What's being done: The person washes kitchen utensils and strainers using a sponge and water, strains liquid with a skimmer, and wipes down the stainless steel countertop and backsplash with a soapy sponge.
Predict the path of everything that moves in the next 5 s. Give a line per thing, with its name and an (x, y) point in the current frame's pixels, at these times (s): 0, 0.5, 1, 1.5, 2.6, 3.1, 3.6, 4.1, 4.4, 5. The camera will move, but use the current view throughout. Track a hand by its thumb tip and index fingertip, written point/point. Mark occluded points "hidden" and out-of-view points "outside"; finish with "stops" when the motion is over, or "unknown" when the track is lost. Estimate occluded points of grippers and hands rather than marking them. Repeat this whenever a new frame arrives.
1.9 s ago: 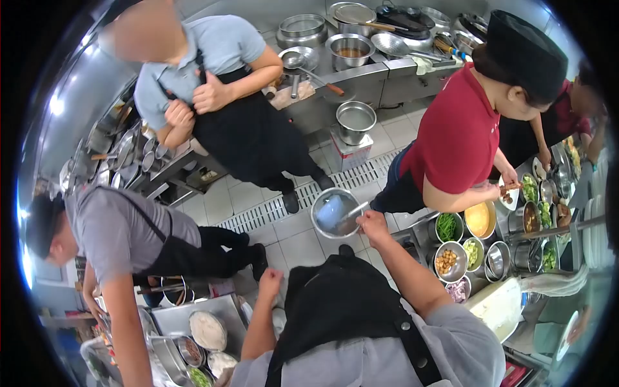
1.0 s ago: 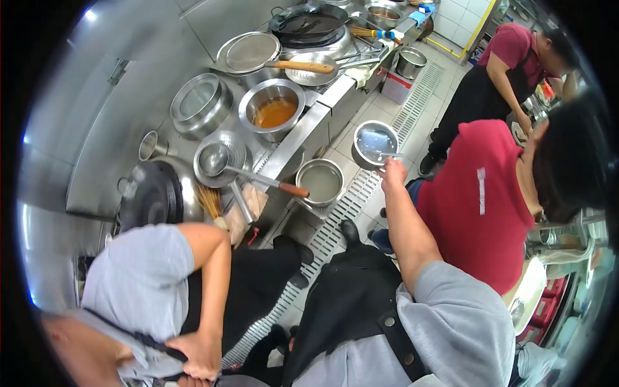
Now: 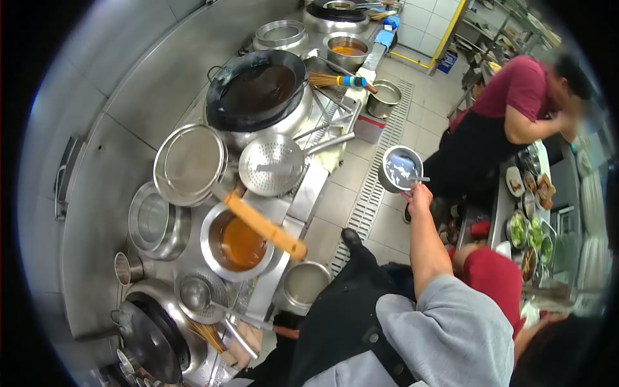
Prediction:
small steel bowl of soapy water: (401, 168) (409, 103) (418, 74) (429, 45) (438, 18) outside outside outside outside outside
light blue sponge: (402, 167) (407, 119) (413, 92) (429, 61) (439, 30) (402, 3) (368, 1) stops
small metal spoon: (417, 179) (416, 133) (425, 107) (438, 75) (449, 39) (409, 8) (372, 3) (369, 10) (370, 7) (372, 2)
round metal sieve: hidden hidden (340, 6) (340, 6) (340, 6) (340, 6) (340, 6) (340, 6) (340, 5) outside
left hand: (275, 293)/(276, 293) (292, 222)/(293, 224) (326, 177)/(326, 181) (352, 90)/(351, 93) (412, 26)/(411, 29) (399, 5)/(399, 7) outside/(387, 1) outside (353, 4)/(350, 4) outside
right hand: (412, 182)/(413, 184) (417, 133)/(416, 133) (425, 105)/(425, 106) (438, 71)/(438, 71) (448, 34)/(449, 34) (412, 6)/(414, 6) (374, 3)/(375, 3) (375, 10)/(377, 11) (368, 6)/(363, 4) (369, 3)/(365, 2)

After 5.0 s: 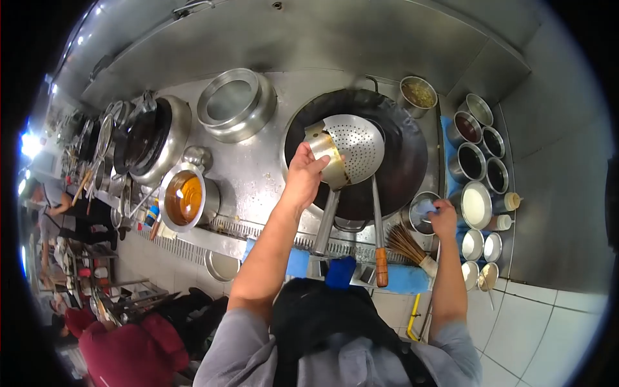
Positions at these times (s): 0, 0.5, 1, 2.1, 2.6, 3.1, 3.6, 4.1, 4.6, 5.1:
light blue sponge: (427, 207) (349, 155) (357, 126) (347, 166) (339, 187) (406, 174) (420, 205) (393, 172) (308, 120) (326, 148)
round metal sieve: (325, 155) (353, 139) (346, 151) (331, 138) (296, 152) (263, 205) stops
large perforated steel skimmer: (350, 149) (350, 149) (350, 149) (350, 149) (350, 149) (350, 149) (350, 149) (338, 149) (333, 146) (333, 142)
left hand: (327, 156)/(324, 141) (352, 162)/(352, 142) (348, 170)/(343, 158) (330, 134)/(350, 135) (286, 144)/(291, 146) (282, 217)/(280, 213) (304, 209)/(315, 218) (320, 198)/(326, 201) (311, 236)/(315, 207) (306, 234)/(302, 204)
right hand: (432, 214)/(434, 205) (345, 160)/(345, 138) (347, 125)/(351, 123) (335, 170)/(353, 147) (335, 194)/(332, 173) (402, 164)/(414, 160) (414, 206)/(420, 203) (387, 176)/(396, 164) (313, 131)/(314, 123) (334, 155)/(331, 147)

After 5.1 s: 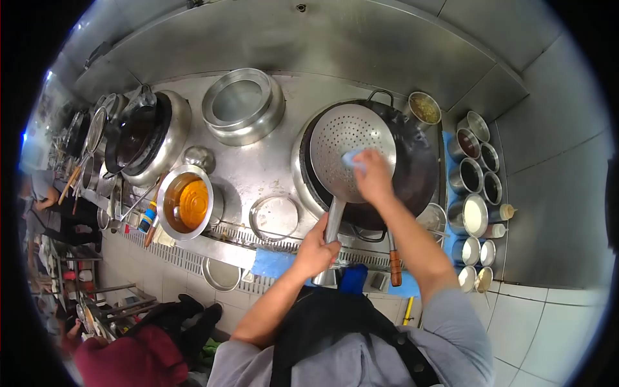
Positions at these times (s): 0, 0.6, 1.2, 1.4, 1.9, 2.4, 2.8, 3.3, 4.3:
light blue sponge: (353, 160) (358, 163) (367, 169) (342, 153) (401, 131) (383, 184) (444, 209) (448, 224) (448, 224)
large perforated steel skimmer: (353, 153) (386, 130) (343, 135) (370, 150) (360, 150) (351, 126) (375, 131) (374, 147) (357, 152)
bamboo wok brush with white handle: (411, 247) (411, 247) (411, 247) (411, 247) (411, 247) (411, 247) (411, 247) (411, 247) (392, 172)
left hand: (338, 245)/(329, 215) (350, 210)/(340, 180) (362, 184)/(361, 180) (376, 204)/(375, 198) (368, 206)/(363, 204) (372, 157)/(372, 161) (367, 183)/(367, 163) (368, 193)/(360, 170) (302, 236)/(297, 229)
right hand: (359, 167)/(358, 159) (362, 156)/(364, 150) (358, 176)/(362, 152) (336, 161)/(332, 143) (395, 128)/(395, 128) (368, 194)/(377, 181) (433, 213)/(445, 205) (431, 243)/(437, 235) (393, 176)/(395, 171)

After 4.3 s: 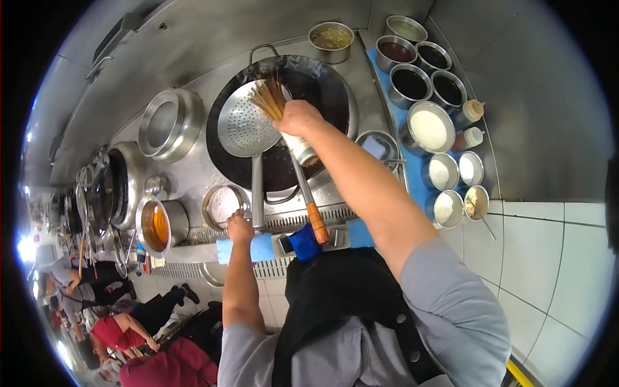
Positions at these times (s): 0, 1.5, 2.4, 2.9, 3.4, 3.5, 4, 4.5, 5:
small steel bowl of soapy water: (377, 152) (377, 152) (374, 153) (378, 164) (355, 196) (356, 200) (357, 192) (372, 167) (380, 163)
light blue sponge: (373, 148) (350, 185) (378, 186) (379, 132) (379, 134) (376, 112) (383, 136) (384, 196) (352, 199)
small metal spoon: (392, 162) (392, 162) (390, 155) (402, 164) (380, 189) (382, 193) (383, 180) (392, 158) (391, 159)
round metal sieve: (223, 207) (264, 118) (252, 115) stops
left hand: (247, 216)/(242, 211) (272, 147)/(271, 141) (359, 156)/(348, 153) (360, 161)/(352, 164) (332, 192)/(323, 199) (332, 194)/(324, 201) (336, 182)/(327, 187) (357, 163)/(352, 166) (361, 169)/(354, 166)
right hand: (279, 126)/(287, 119) (355, 194)/(353, 186) (378, 194)/(378, 184) (368, 159)/(366, 146) (375, 157)/(374, 146) (374, 129)/(371, 122) (379, 157)/(378, 146) (383, 203)/(383, 193) (353, 213)/(351, 200)

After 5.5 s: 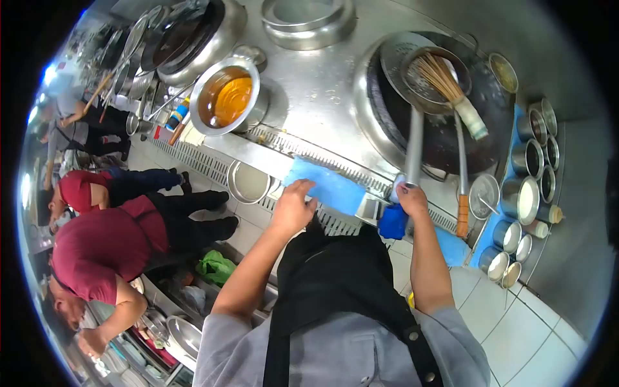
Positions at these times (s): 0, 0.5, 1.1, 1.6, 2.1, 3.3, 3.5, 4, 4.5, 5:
light blue sponge: (399, 185) (340, 136) (317, 51) (263, 129) (329, 145) (348, 64) (324, 92) (378, 26) (372, 2) (335, 68)
left hand: (313, 199)/(313, 182) (282, 202)/(287, 184) (228, 155)/(220, 147) (229, 160)/(222, 149) (241, 234)/(238, 231) (244, 214)/(245, 213) (240, 217)/(240, 217) (233, 228)/(234, 229) (237, 236)/(235, 235) (234, 207)/(235, 207)
right hand: (397, 189)/(401, 189) (344, 146)/(345, 133) (326, 59)/(320, 52) (270, 126)/(260, 125) (336, 147)/(332, 146) (351, 72)/(354, 70) (325, 97)/(323, 93) (375, 26)/(383, 30) (374, 6)/(374, 6) (329, 76)/(332, 74)

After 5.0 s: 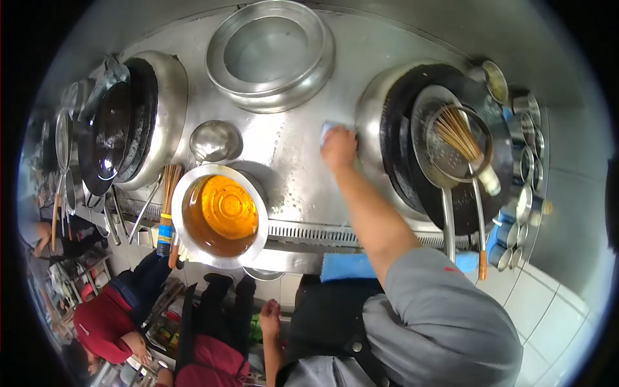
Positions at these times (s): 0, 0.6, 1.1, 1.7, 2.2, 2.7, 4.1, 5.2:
light blue sponge: (332, 132) (379, 221) (452, 222) (499, 212) (483, 205) (487, 215) stops
large perforated steel skimmer: (442, 135) (442, 135) (442, 135) (442, 135) (442, 135) (442, 135) (445, 127) (316, 217)
small steel pot of scallion broth: (492, 82) (492, 82) (492, 82) (492, 82) (492, 82) (492, 82) (538, 109) (389, 263)
left hand: (277, 304)/(276, 302) (274, 318)/(272, 315) (298, 326)/(295, 323) (358, 294)/(352, 291) (360, 291)/(353, 285) (357, 318)/(350, 316) (466, 229)/(454, 217) (330, 283)/(328, 271)
right hand: (327, 144)/(329, 138) (382, 223)/(382, 216) (446, 225)/(450, 222) (498, 217)/(500, 214) (479, 209)/(481, 201) (504, 127)/(500, 126) (547, 119)/(544, 119) (419, 249)/(419, 255)

